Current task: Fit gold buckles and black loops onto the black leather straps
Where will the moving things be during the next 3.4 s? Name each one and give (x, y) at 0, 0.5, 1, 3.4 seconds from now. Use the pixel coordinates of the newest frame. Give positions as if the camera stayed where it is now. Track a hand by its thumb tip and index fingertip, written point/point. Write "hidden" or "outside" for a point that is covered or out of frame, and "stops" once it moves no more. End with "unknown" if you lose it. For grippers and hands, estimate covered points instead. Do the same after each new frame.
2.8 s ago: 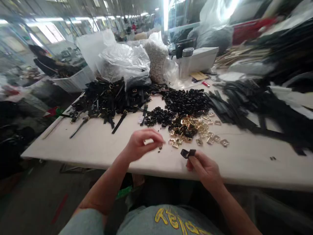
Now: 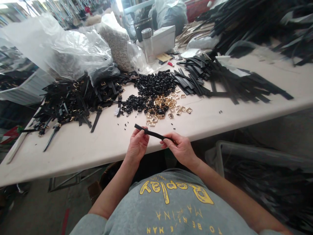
black leather strap: (153, 134) (147, 134) (147, 138) hidden
left hand: (144, 130)/(142, 129) (154, 136)/(153, 134) (160, 144)/(158, 139) (102, 138)/(101, 136)
right hand: (164, 140)/(162, 140) (160, 138)/(158, 125) (162, 141)/(159, 126) (182, 85)/(185, 83)

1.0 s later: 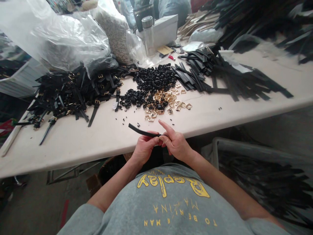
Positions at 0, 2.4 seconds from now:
left hand: (158, 139)/(156, 134) (99, 133)/(98, 131)
right hand: (160, 136)/(157, 121) (182, 80)/(185, 78)

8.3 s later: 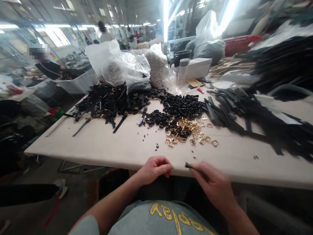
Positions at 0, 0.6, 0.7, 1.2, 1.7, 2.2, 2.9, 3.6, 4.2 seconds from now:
black leather strap: (195, 170) (201, 158) (203, 158) (186, 158) (184, 173) (183, 174) (199, 145) (195, 148) (194, 148)
small black loop: hidden hidden hidden (176, 153) (179, 170) hidden hidden hidden hidden
gold buckle: hidden hidden hidden hidden hidden hidden hidden (170, 144) (166, 139)
left hand: (172, 165)/(170, 169) (147, 122)/(148, 122) (147, 120)/(147, 121) (173, 153)/(170, 153) (180, 175)/(175, 169) (182, 177)/(179, 175) (162, 143)/(160, 143) (169, 144)/(168, 142) (167, 138)/(164, 139)
right hand: (193, 170)/(190, 170) (201, 159)/(199, 158) (201, 158)/(200, 157) (185, 157)/(182, 156) (185, 176)/(181, 169) (181, 176)/(180, 176) (202, 151)/(202, 161) (199, 154)/(196, 160) (198, 154)/(194, 159)

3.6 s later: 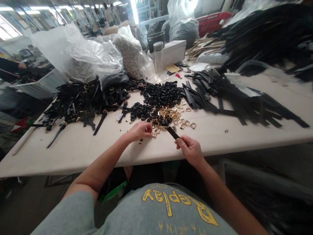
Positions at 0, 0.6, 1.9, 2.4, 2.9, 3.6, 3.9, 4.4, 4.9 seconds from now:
black leather strap: (174, 134) (174, 135) (167, 155) (168, 150) (166, 151) (163, 148) stops
gold buckle: (154, 135) (146, 132) (162, 150) (169, 153) (169, 155) (164, 150) (166, 152) stops
left hand: (152, 136)/(151, 134) (147, 130)/(146, 132) (164, 146)/(161, 143) (170, 153)/(169, 147) (170, 156)/(166, 151) (164, 150)/(161, 148) stops
right hand: (178, 140)/(176, 146) (177, 140)/(175, 145) (170, 159)/(165, 159) (171, 158)/(168, 163) (167, 159)/(167, 166) (170, 159)/(171, 167) (168, 157)/(166, 159) (166, 153)/(167, 155) (169, 159)/(166, 159)

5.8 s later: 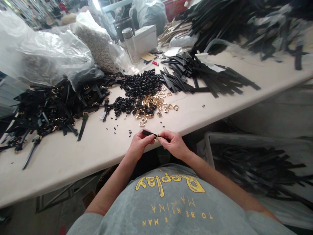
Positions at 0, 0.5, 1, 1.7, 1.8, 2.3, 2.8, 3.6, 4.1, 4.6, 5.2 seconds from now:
black leather strap: (152, 134) (150, 137) (151, 133) (153, 133) (153, 133) (161, 133) (158, 139) (148, 127) (152, 118) (154, 108) (148, 112)
gold buckle: (156, 138) (156, 140) (155, 137) (157, 137) (157, 137) (158, 136) (154, 140) (147, 130) (152, 127) (153, 127) (152, 133)
left hand: (155, 136)/(151, 136) (157, 138)/(151, 139) (155, 134)/(153, 135) (155, 135)/(155, 135) (155, 134)/(154, 135) (155, 138)/(156, 135) (155, 143)/(157, 132) (147, 130)/(148, 132) (153, 129)/(154, 129) (153, 130)/(152, 132) (119, 117)/(118, 117)
right hand: (158, 139)/(159, 142) (158, 142)/(158, 145) (157, 136)/(161, 140) (158, 136)/(161, 140) (158, 136)/(161, 142) (160, 134)/(164, 139) (156, 139)/(160, 142) (150, 120)/(151, 121) (150, 129)/(148, 125) (152, 123)/(150, 122) (149, 126)/(149, 127)

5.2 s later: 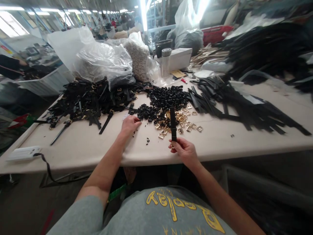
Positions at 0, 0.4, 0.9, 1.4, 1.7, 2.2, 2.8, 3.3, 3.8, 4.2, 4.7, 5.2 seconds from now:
black leather strap: (173, 127) (172, 128) (164, 127) (164, 128) (164, 130) (166, 130) (159, 133) (158, 136) (159, 137) (157, 135) (158, 134) (155, 136)
small black loop: hidden (154, 129) (162, 139) (166, 140) (168, 143) (170, 145) (165, 140) (167, 145) (166, 144) (166, 141) (165, 141) (165, 144)
left hand: (140, 123)/(140, 123) (155, 129)/(153, 127) (164, 139)/(163, 136) (166, 139)/(165, 138) (168, 145)/(168, 141) (170, 148)/(170, 146) (164, 138)/(161, 137) (169, 143)/(170, 144) (166, 139)/(165, 140) (165, 138)/(164, 138) (165, 138)/(164, 138) (166, 139)/(167, 142)
right hand: (172, 142)/(170, 142) (173, 141)/(169, 142) (169, 142)/(165, 141) (168, 144)/(166, 143) (168, 146)/(166, 147) (168, 149)/(165, 142) (169, 148)/(169, 150) (169, 149)/(169, 151) (169, 148)/(172, 149) (170, 145)/(172, 147) (169, 145)/(171, 147) (167, 149)/(170, 149)

